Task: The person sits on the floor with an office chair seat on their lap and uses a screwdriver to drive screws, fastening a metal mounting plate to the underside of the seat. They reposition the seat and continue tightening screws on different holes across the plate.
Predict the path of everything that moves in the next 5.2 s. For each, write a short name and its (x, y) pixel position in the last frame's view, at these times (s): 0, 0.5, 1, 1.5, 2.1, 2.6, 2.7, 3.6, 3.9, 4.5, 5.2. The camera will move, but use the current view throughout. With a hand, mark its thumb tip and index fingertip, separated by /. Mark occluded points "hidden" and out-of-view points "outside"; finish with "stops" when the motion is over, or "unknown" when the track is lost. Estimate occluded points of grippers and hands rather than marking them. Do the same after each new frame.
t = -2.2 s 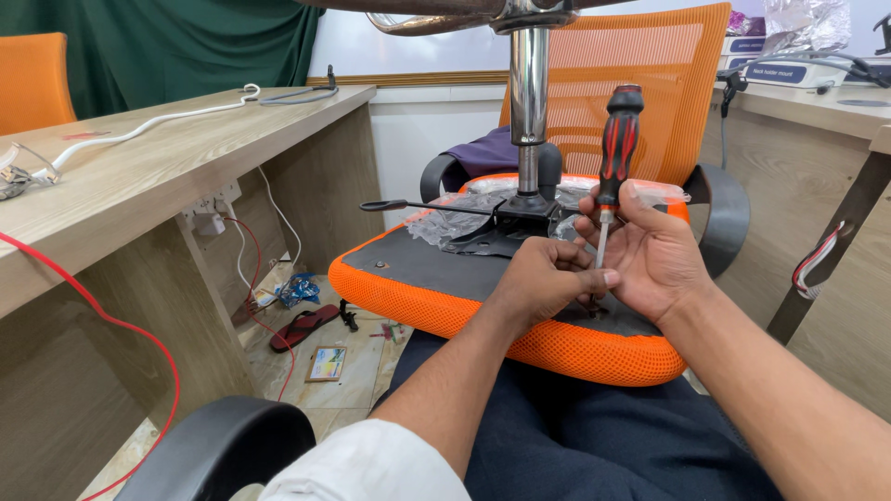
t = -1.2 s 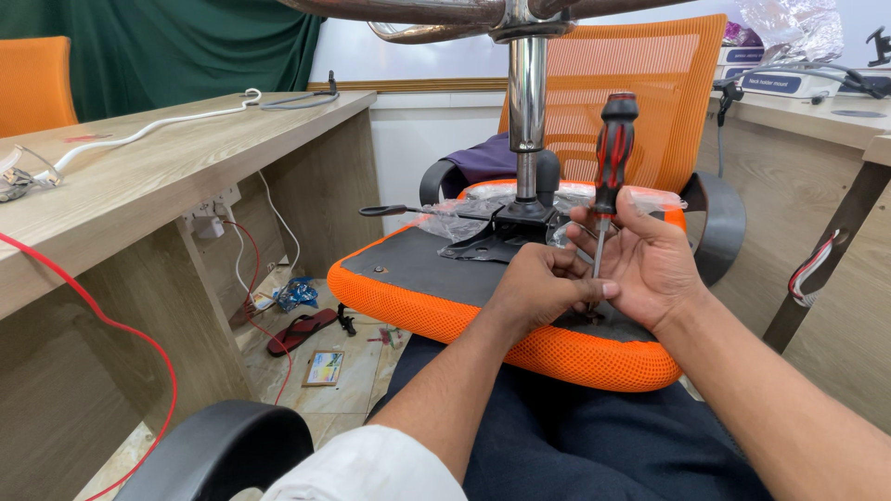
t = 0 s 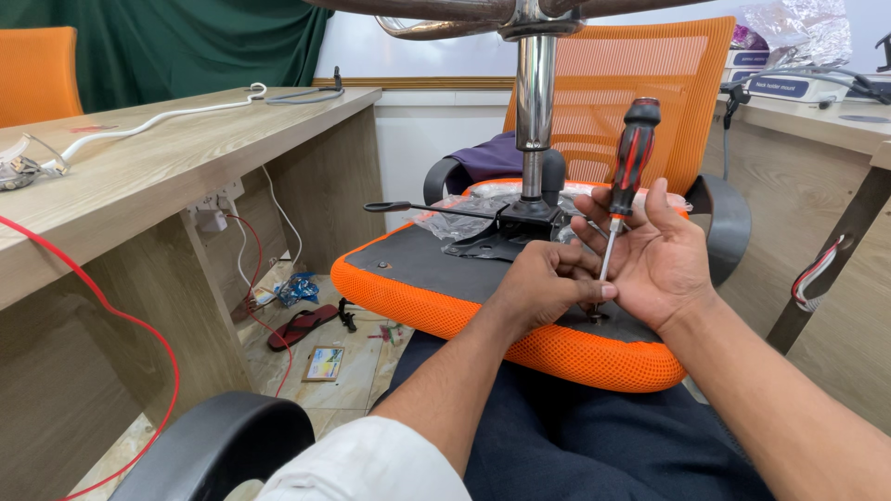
right hand: (659, 184)/(603, 197) (648, 187)/(605, 194) (652, 190)/(608, 201) (655, 190)/(609, 200) (638, 194)/(610, 194) (646, 191)/(613, 195) (649, 191)/(619, 197) (635, 196)/(607, 197) stops

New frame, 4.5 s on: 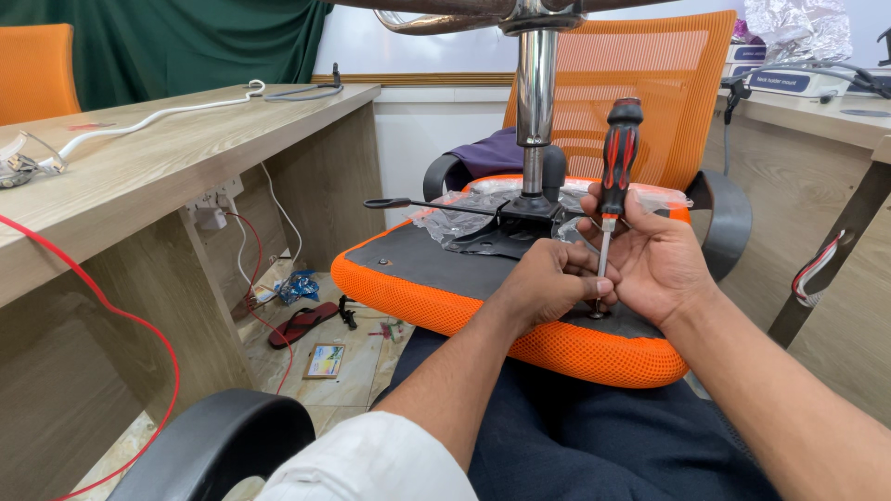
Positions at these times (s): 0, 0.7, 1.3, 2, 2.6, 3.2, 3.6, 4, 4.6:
left hand: (611, 286)/(616, 280) (616, 292)/(610, 285) (613, 293)/(610, 287) (615, 301)/(614, 296) (614, 291)/(614, 293) (612, 288)/(616, 287) (613, 300)/(613, 299) (611, 322)/(608, 309) (605, 316)/(604, 305)
right hand: (635, 191)/(603, 191) (639, 192)/(617, 195) (637, 192)/(609, 194) (650, 191)/(615, 194) (645, 190)/(613, 190) (640, 190)/(617, 193) (642, 190)/(608, 190) (618, 202)/(598, 199) (590, 220)/(587, 201)

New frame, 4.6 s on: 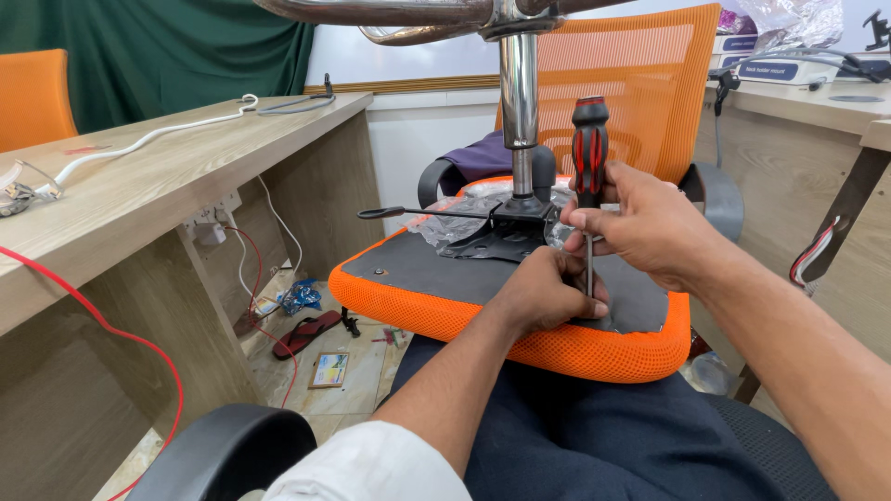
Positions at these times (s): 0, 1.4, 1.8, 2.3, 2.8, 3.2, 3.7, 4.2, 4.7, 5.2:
red and black screwdriver: (589, 193) (612, 184) (593, 183) (575, 247) (589, 214) (579, 221) (577, 218) (594, 224) (602, 195) (619, 193)
orange office chair seat with metal plate and chrome base: (507, 263) (519, 259) (533, 252) (543, 253) (526, 259) (537, 256) (527, 259) (528, 273) (525, 277) (527, 281)
left hand: (600, 310)/(598, 299) (386, 260)/(346, 270) (406, 260)/(352, 268) (449, 261)/(373, 241) (523, 236)/(500, 224) (510, 233)/(495, 227) (488, 241)/(473, 235) (477, 269)/(466, 261) (483, 288)/(466, 267) (593, 295)/(578, 274)
right hand: (579, 215)/(575, 196) (594, 196)/(581, 208) (576, 198)/(568, 208) (586, 264)/(589, 257) (592, 241)/(600, 239) (584, 242)/(588, 248) (581, 235)/(590, 243) (598, 246)/(608, 258) (595, 212)/(602, 230) (616, 201)/(607, 199)

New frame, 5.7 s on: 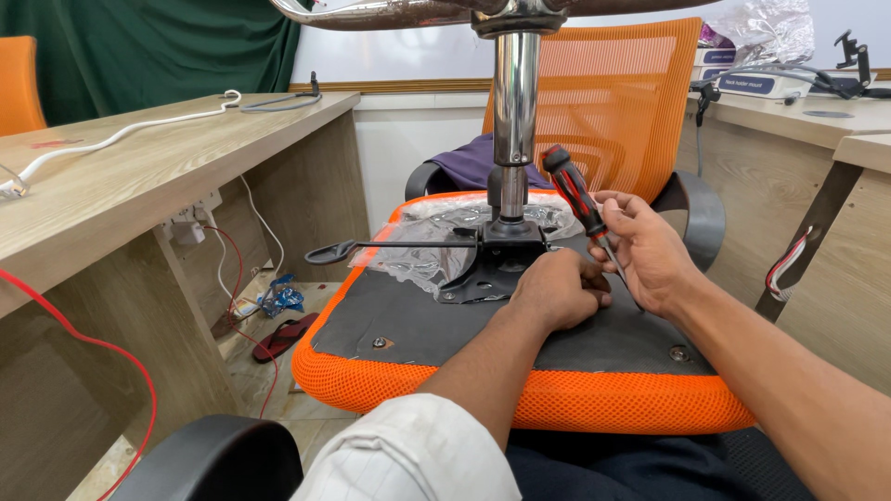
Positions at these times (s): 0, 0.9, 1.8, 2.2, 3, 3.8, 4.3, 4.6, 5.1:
red and black screwdriver: (592, 220) (626, 189) (613, 189) (601, 191) (609, 193) (587, 191) (598, 194) (600, 189) (606, 191)
left hand: (604, 305)/(603, 293) (602, 303)/(595, 288) (609, 305)/(591, 287) (608, 294)/(593, 286) (603, 300)/(589, 288) (606, 291)/(588, 280) (606, 285)/(599, 275) (600, 290)/(582, 281) (604, 291)/(593, 280)
right hand: (608, 200)/(592, 199) (623, 187)/(618, 184) (610, 194)/(599, 187) (587, 203)/(588, 198) (627, 184)/(609, 189) (596, 185)/(582, 194) (610, 193)/(585, 203) (600, 203)/(584, 206) (614, 188)/(591, 198)

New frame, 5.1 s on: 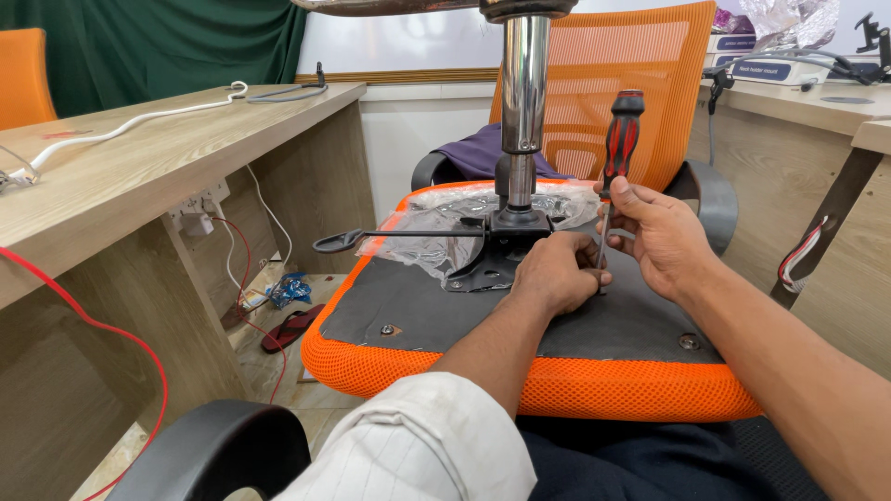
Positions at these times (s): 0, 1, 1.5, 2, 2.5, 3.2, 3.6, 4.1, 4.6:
red and black screwdriver: (613, 180) (608, 181) (585, 187) (611, 175) (614, 172) (600, 175) (604, 173) (608, 177) (596, 174)
left hand: (609, 281)/(598, 271) (607, 279)/(603, 266) (612, 279)/(594, 267) (609, 279)/(601, 266) (609, 278)/(598, 272) (614, 283)/(599, 275) (611, 287)/(589, 275) (612, 293)/(582, 279) (606, 287)/(594, 274)
right hand: (620, 176)/(596, 188) (612, 182)/(591, 197) (605, 191)/(594, 201) (612, 180)/(588, 195) (619, 175)/(601, 185) (610, 176)/(593, 187) (611, 158)/(593, 173) (603, 169)/(594, 179) (602, 179)/(591, 186)

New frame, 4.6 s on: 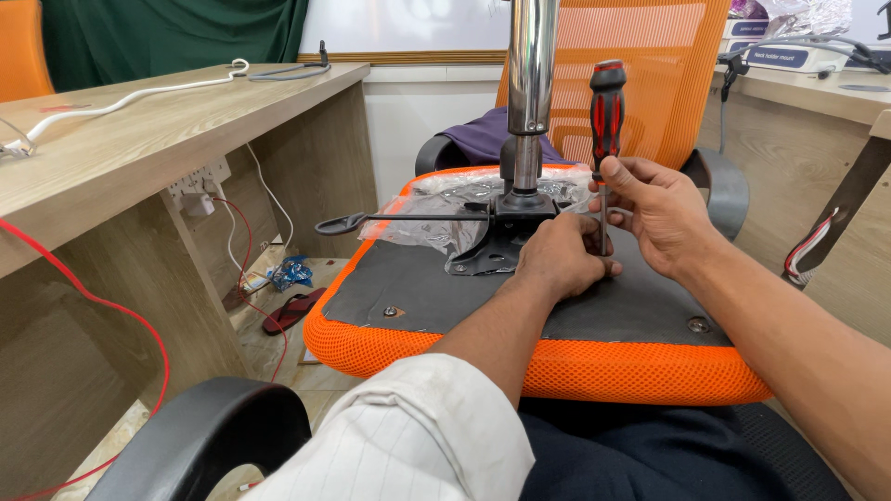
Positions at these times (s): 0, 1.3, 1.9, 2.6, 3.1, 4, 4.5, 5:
red and black screwdriver: (604, 156) (635, 150) (623, 150) (627, 146) (642, 149) hidden hidden (609, 213)
right hand: (610, 160)/(599, 168) (617, 153)/(609, 162) (627, 149)/(610, 158) (625, 155)/(610, 158) (622, 163)/(612, 162) (620, 173)/(607, 164) (622, 157)/(611, 156) (617, 152)/(608, 158)

